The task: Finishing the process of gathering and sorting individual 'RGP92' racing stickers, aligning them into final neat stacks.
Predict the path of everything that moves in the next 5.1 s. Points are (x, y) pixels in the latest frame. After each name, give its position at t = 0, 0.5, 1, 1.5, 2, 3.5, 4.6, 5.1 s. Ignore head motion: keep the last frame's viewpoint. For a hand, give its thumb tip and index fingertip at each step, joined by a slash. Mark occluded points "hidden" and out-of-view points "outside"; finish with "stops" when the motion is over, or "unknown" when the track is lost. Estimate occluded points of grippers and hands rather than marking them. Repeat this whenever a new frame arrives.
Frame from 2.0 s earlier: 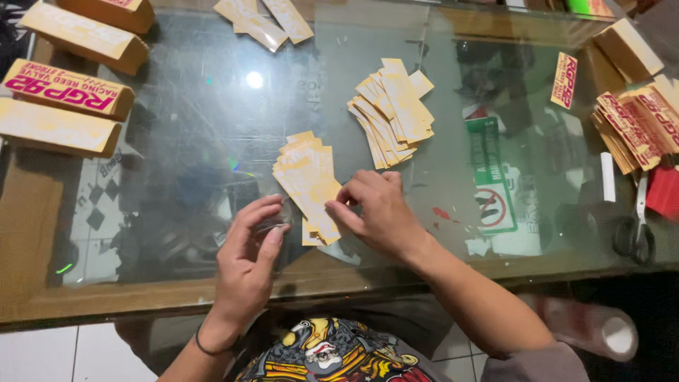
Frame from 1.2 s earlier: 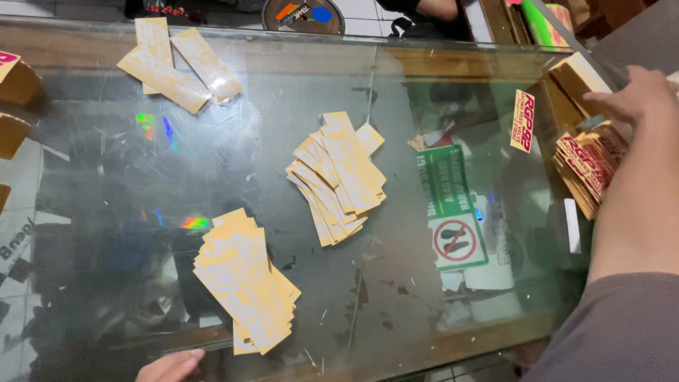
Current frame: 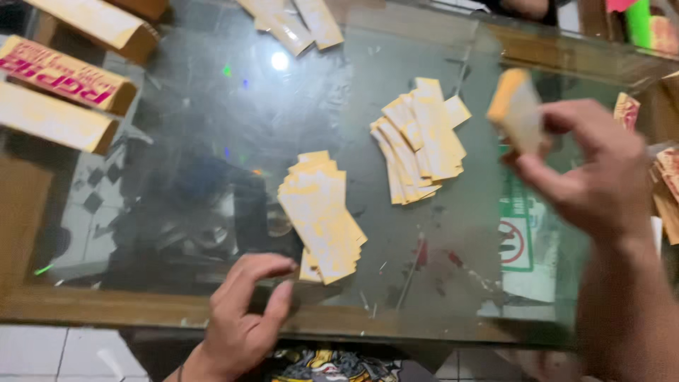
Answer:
small stack of yellow stickers: (517, 111) (263, 262) (275, 265) (251, 288) (298, 358) (263, 267) (222, 260) (231, 258)
left hand: (286, 295)/(291, 274) (273, 266)/(290, 281) (279, 283)/(286, 287) (169, 303)/(250, 272) (289, 376)/(316, 369) (265, 300)/(277, 302) (237, 300)/(264, 272) (256, 292)/(262, 289)
right hand: (510, 162)/(528, 127) (290, 294)/(293, 243) (305, 266)/(300, 256) (306, 307)/(298, 312) (316, 343)/(314, 343) (313, 268)/(316, 303) (333, 245)/(342, 253) (281, 294)/(295, 266)

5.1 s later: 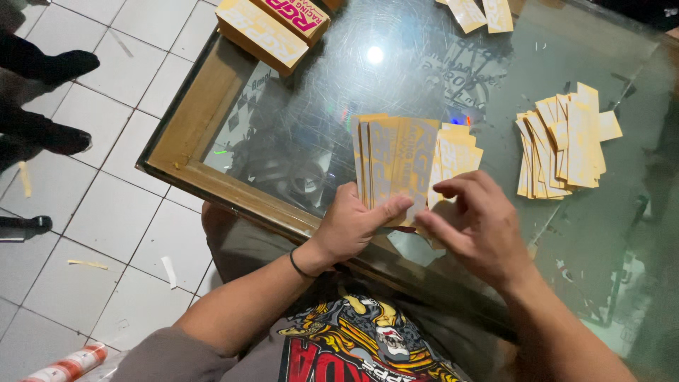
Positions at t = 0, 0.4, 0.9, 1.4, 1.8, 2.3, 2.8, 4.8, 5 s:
small stack of yellow stickers: (390, 168) (378, 165) (376, 165) (377, 167) (379, 171) (406, 180) (369, 163) hidden hidden
single yellow RGP92 sticker: (414, 170) (474, 166) (517, 201) (498, 189) (456, 182) hidden hidden hidden hidden
left hand: (415, 200)/(410, 203) (410, 205)/(409, 194) (401, 197)/(407, 190) (401, 196)/(408, 191) (399, 196)/(411, 192) (418, 222)/(417, 218) (392, 193)/(412, 198) (411, 223)/(413, 203) (410, 224)/(407, 195)
right hand: (424, 213)/(441, 193) (453, 207)/(458, 201) (525, 178)/(522, 189) (520, 159)/(505, 194) (550, 157)/(543, 136) (429, 213)/(440, 197) (498, 172)/(501, 194) unknown

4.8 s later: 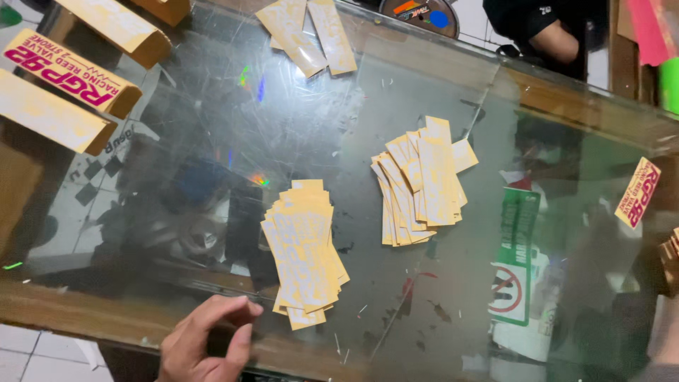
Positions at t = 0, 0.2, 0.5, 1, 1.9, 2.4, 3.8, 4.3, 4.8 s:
pile of yellow stickers: (303, 253) (303, 253) (303, 253) (299, 228) (265, 268) (287, 226) (276, 189) (271, 191) (260, 199)
fanned pile of yellow stickers: (422, 181) (422, 181) (422, 181) (422, 181) (422, 181) (422, 181) (399, 176) (434, 166) (402, 164)
left hand: (247, 327)/(246, 303) (249, 327)/(242, 293) (270, 302)/(251, 245) (274, 307)/(256, 243) (265, 317)/(270, 268) (319, 244)/(323, 217) (288, 194)/(294, 160) (284, 198)/(289, 164) (273, 203)/(282, 163)

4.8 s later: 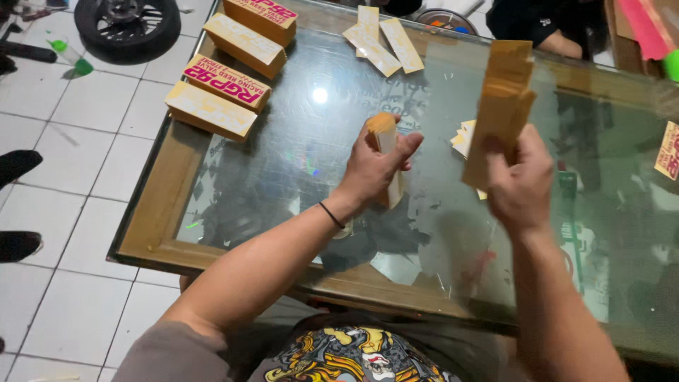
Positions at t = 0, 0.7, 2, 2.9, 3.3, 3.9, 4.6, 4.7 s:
pile of yellow stickers: (386, 154) (411, 149) (394, 161) (398, 195) (400, 195) (415, 171) (405, 163) (406, 166)
fanned pile of yellow stickers: (501, 111) (432, 136) hidden hidden hidden hidden hidden hidden
left hand: (416, 143)/(401, 126) (433, 181)/(419, 129) (404, 161)/(354, 136) (387, 212)/(396, 182) (386, 212)/(395, 187) (438, 188)/(419, 151) (431, 188)/(420, 154) (429, 182)/(413, 151)
right hand: (490, 149)/(488, 144) (457, 173)/(499, 101) (410, 199)/(411, 167) (395, 249)/(419, 184) (410, 230)/(415, 180) (435, 217)/(468, 164) (400, 244)/(417, 166) (400, 237)/(419, 160)

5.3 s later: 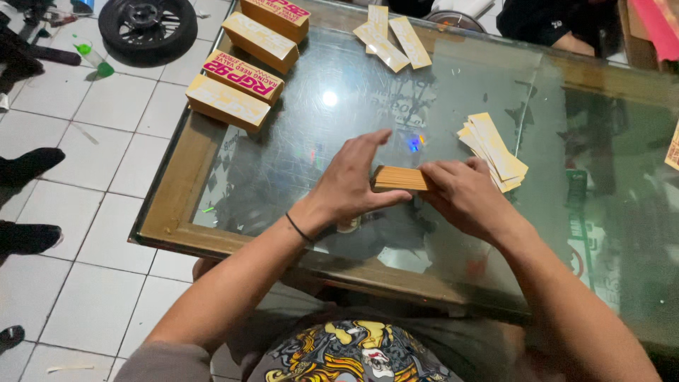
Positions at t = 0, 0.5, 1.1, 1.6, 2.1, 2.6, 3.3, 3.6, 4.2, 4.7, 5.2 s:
pile of yellow stickers: (403, 179) (403, 180) (415, 183) (415, 183) (415, 184) (403, 179) (406, 182) (405, 181) (432, 131) (424, 136) (420, 135)
thin bunch of yellow stickers: (492, 151) (492, 151) (482, 143) (474, 239) (477, 307) (402, 177) hidden hidden hidden hidden hidden
left hand: (407, 202)/(391, 141) (394, 205)/(394, 180) (394, 207)/(399, 175) (395, 202)/(394, 182) (396, 200)/(393, 181) (387, 206)/(398, 175) (395, 209)/(386, 187) (388, 201)/(392, 174) (447, 158)/(433, 128) (443, 159)/(430, 122) (440, 152)/(425, 121)
right hand: (425, 206)/(421, 186) (401, 226)/(423, 169) (475, 177)/(494, 149) (476, 308)/(485, 242) (501, 323)/(483, 297) (429, 192)/(426, 186) (406, 230)/(416, 177) (422, 205)/(422, 173) (449, 179)/(493, 119) (419, 201)/(441, 125) (415, 197)/(432, 125)

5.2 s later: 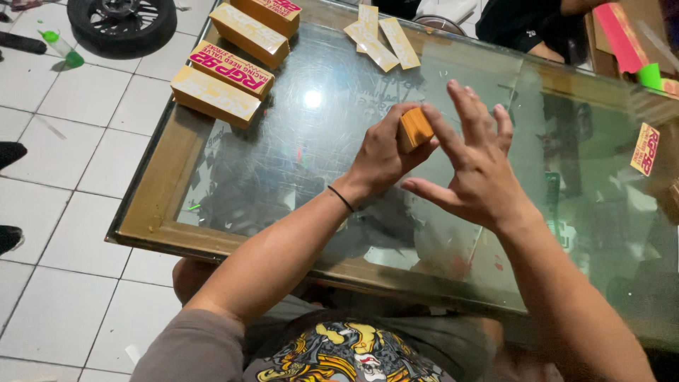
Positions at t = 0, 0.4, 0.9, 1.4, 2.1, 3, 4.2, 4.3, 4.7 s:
pile of yellow stickers: (415, 128) (392, 135) (399, 169) (404, 169) (391, 163) (395, 115) (392, 124) (392, 121) (383, 129)
left hand: (434, 146)/(420, 114) (410, 112)/(401, 126) (392, 198)/(394, 144) (383, 187)/(393, 159) (376, 182)/(380, 156) (431, 128)/(411, 110) (415, 141)/(403, 118) (411, 134)/(399, 120) (407, 120)/(389, 118)
right hand: (410, 189)/(428, 117) (399, 179)/(419, 135) (421, 196)/(420, 170) (399, 211)/(430, 146) (415, 194)/(414, 165) (396, 160)/(412, 141) (385, 196)/(399, 120) (391, 189)/(415, 111) (394, 168)/(408, 136)

